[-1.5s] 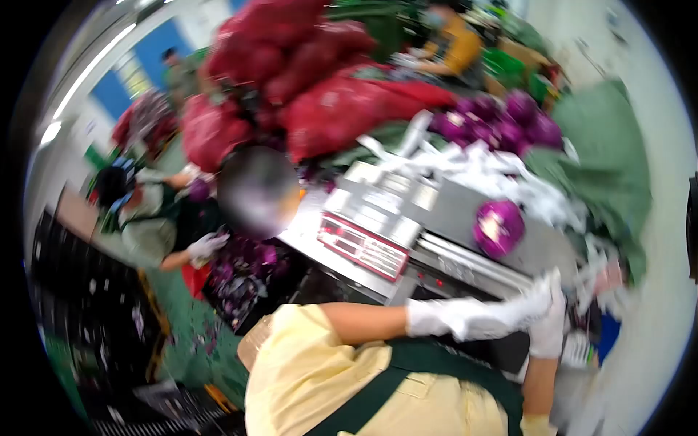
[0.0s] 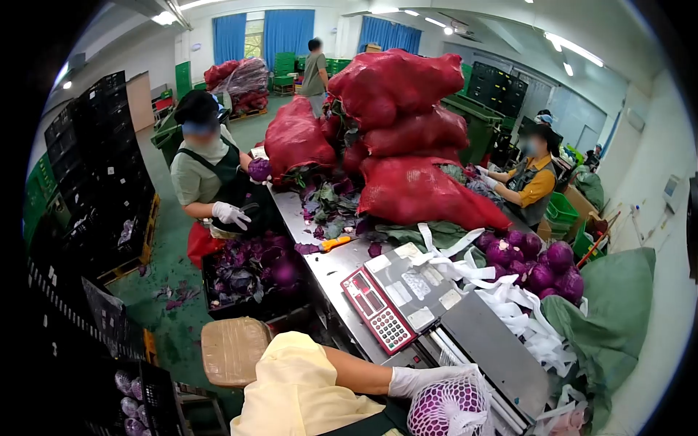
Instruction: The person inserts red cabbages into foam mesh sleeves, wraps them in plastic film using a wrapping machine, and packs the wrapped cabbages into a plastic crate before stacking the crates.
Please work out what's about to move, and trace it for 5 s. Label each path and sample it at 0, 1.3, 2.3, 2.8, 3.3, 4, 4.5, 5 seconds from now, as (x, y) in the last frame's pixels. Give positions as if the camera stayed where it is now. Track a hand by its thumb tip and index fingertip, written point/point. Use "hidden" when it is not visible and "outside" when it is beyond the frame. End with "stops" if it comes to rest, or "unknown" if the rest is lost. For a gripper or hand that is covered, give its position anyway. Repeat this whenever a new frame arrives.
red cabbage: hidden (521, 354) (514, 343) (510, 342) (509, 343) (502, 350) (502, 350) (508, 352)
white foam mesh sleeve: hidden (522, 351) (513, 342) (507, 345) (508, 348) (501, 351) (501, 351) (508, 352)
clear plastic film sheet: hidden hidden hidden hidden (497, 384) (497, 384) (501, 380) (509, 345)

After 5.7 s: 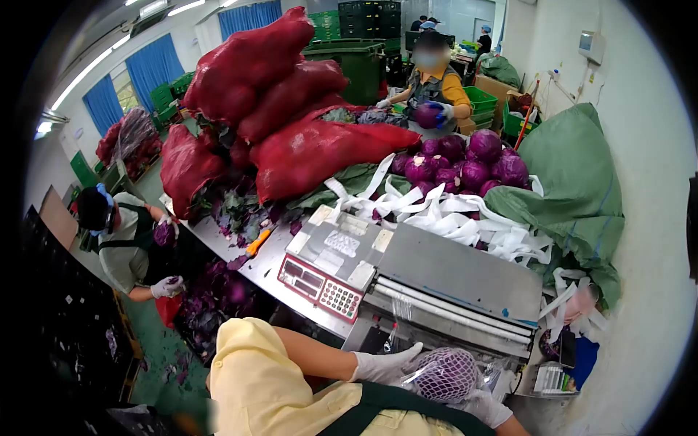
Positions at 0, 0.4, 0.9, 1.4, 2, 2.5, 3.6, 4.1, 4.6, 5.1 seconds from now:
red cabbage: (445, 375) (446, 378) (431, 401) (442, 413) outside outside hidden hidden hidden hidden
white foam mesh sleeve: (445, 375) (446, 378) (431, 401) (442, 413) outside outside hidden hidden hidden hidden
clear plastic film sheet: (438, 368) (437, 383) (417, 405) (419, 413) outside outside hidden hidden hidden hidden
red cabbage: hidden hidden (385, 220) (385, 220) hidden hidden (403, 199) (386, 179) (451, 245) (486, 282)
white foam mesh sleeve: hidden hidden hidden hidden hidden hidden hidden (445, 191) (504, 154) (497, 330)
left hand: (420, 359)/(431, 374) (400, 353)/(405, 366) (386, 392)/(388, 397) (427, 372)/(424, 367) (448, 413)/(457, 412) outside (405, 209)/(397, 189) (384, 170)/(380, 170) (448, 267)/(465, 224) (491, 293)/(496, 272)
right hand: (482, 384)/(478, 376) (482, 405)/(478, 404) (481, 401)/(469, 406) (461, 382)/(451, 380) outside/(447, 413) outside (550, 434)/(549, 431) (440, 183)/(447, 195) (514, 156)/(513, 150) (495, 314)/(491, 321)

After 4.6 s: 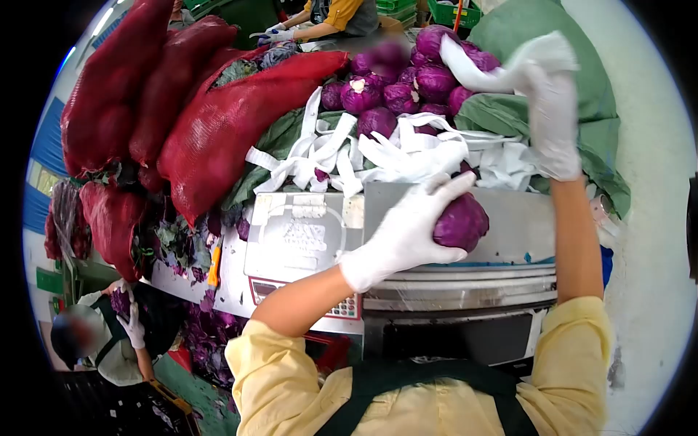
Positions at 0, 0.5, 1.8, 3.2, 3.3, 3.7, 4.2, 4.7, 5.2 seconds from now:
red cabbage: (459, 221) (517, 260) (488, 220) (497, 347) (520, 314) (488, 228) (491, 237) stops
white foam mesh sleeve: (510, 65) (537, 308) (493, 196) (492, 347) (519, 317) (492, 232) (495, 239) stops
clear plastic film sheet: hidden hidden hidden hidden hidden (479, 295) (479, 295) (475, 288) (489, 267)
left hand: (461, 252)/(471, 182) (525, 272)/(526, 244) (475, 204)/(463, 224) (413, 281)/(436, 276) (414, 269)/(430, 249) (478, 202)/(479, 199) (433, 249)/(442, 223) (419, 292)/(429, 279) (481, 271)/(488, 198)
right hand: (535, 72)/(527, 60) (533, 295)/(527, 300) (513, 197)/(502, 198) (537, 310)/(513, 318) (557, 282)/(532, 284) (515, 195)/(499, 189) (542, 245)/(541, 221) (537, 283)/(538, 282) (529, 226)/(527, 197)

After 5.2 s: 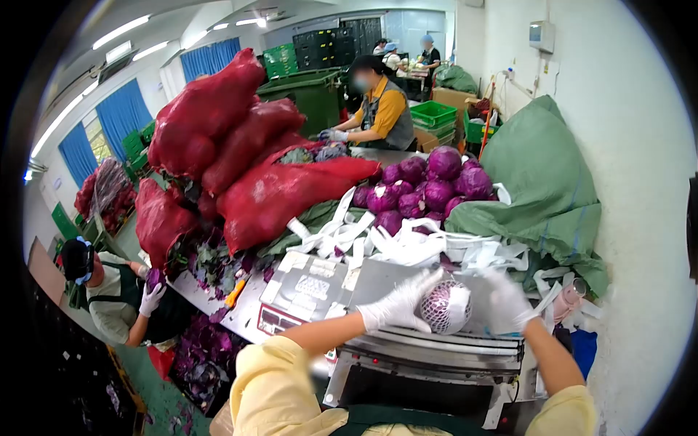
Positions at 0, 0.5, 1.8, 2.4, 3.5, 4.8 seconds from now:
red cabbage: (444, 306) (430, 394) (426, 433) outside hidden hidden
white foam mesh sleeve: (446, 306) (431, 394) (426, 433) outside hidden hidden
clear plastic film sheet: (436, 326) (429, 376) (427, 434) outside hidden hidden
left hand: (431, 330)/(439, 275) (430, 369)/(440, 393) (421, 432)/(433, 432) (403, 431)/(419, 417) outside outside/(526, 423)
right hand: (479, 301)/(475, 277) (453, 408)/(438, 409) outside (408, 420)/(399, 422) outside outside

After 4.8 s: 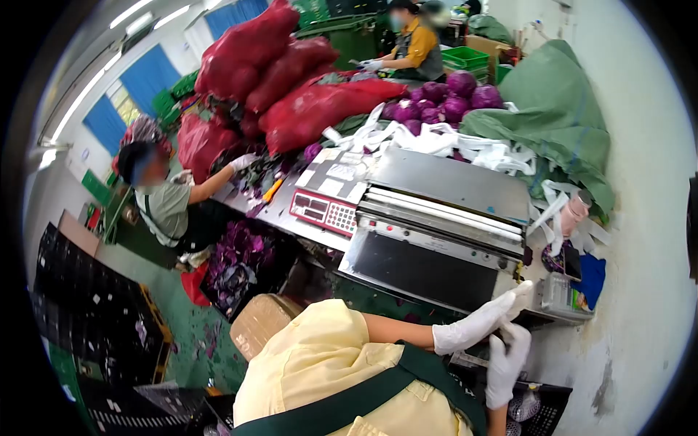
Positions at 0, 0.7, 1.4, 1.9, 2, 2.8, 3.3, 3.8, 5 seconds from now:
small red cabbage: (313, 153) (308, 157) (337, 151) (337, 161) (337, 160) (337, 160) (337, 160) (330, 174) (562, 246)
white foam mesh sleeve: hidden hidden (427, 122) (428, 79) (405, 79) (386, 251) (345, 201) (326, 169) (562, 247)
left hand: (514, 297)/(530, 285) (308, 155)/(294, 158) (339, 153)/(334, 149) (325, 148)/(317, 145) (329, 141)/(329, 135) (375, 196)/(373, 197) (327, 183)/(331, 185) (320, 168)/(325, 167) (446, 147)/(449, 150)
right hand: (493, 334)/(503, 320) (425, 211)/(426, 207) (421, 128)/(425, 128) (427, 79)/(431, 79) (407, 80)/(408, 74) (383, 200)/(381, 198) (353, 169)/(359, 175) (349, 151)/(350, 156) (577, 236)/(568, 236)

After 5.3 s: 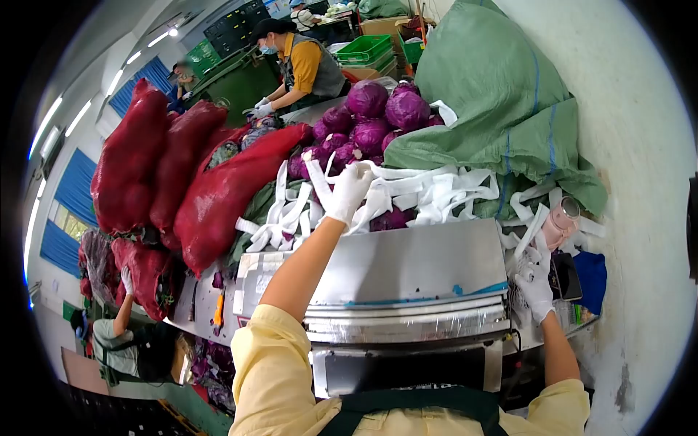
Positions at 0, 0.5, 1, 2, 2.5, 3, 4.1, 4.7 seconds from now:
small red cabbage: (540, 290) (525, 282) (525, 282) (525, 282) hidden hidden hidden hidden
white foam mesh sleeve: (529, 256) (524, 280) (524, 280) (524, 280) hidden hidden hidden hidden
large red cabbage: (407, 110) (405, 106) (372, 119) (269, 292) (257, 315) (257, 315) (257, 315) (269, 298)
white foam mesh sleeve: hidden (531, 227) (522, 216) (525, 227) (406, 379) (378, 394) (286, 337) (275, 288)
left hand: (371, 170)/(369, 167) (437, 109)/(421, 79) (369, 107)/(348, 107) (265, 287)/(250, 277) (346, 342)/(352, 314) (333, 385)/(331, 370) (247, 336)/(251, 331) (254, 309)/(255, 303)
right hand: (518, 277)/(530, 270) (537, 243)/(541, 233) (525, 229)/(530, 210) (542, 213)/(544, 205) (396, 365)/(391, 368) (372, 393)/(368, 388) (292, 333)/(296, 324) (268, 264)/(274, 261)

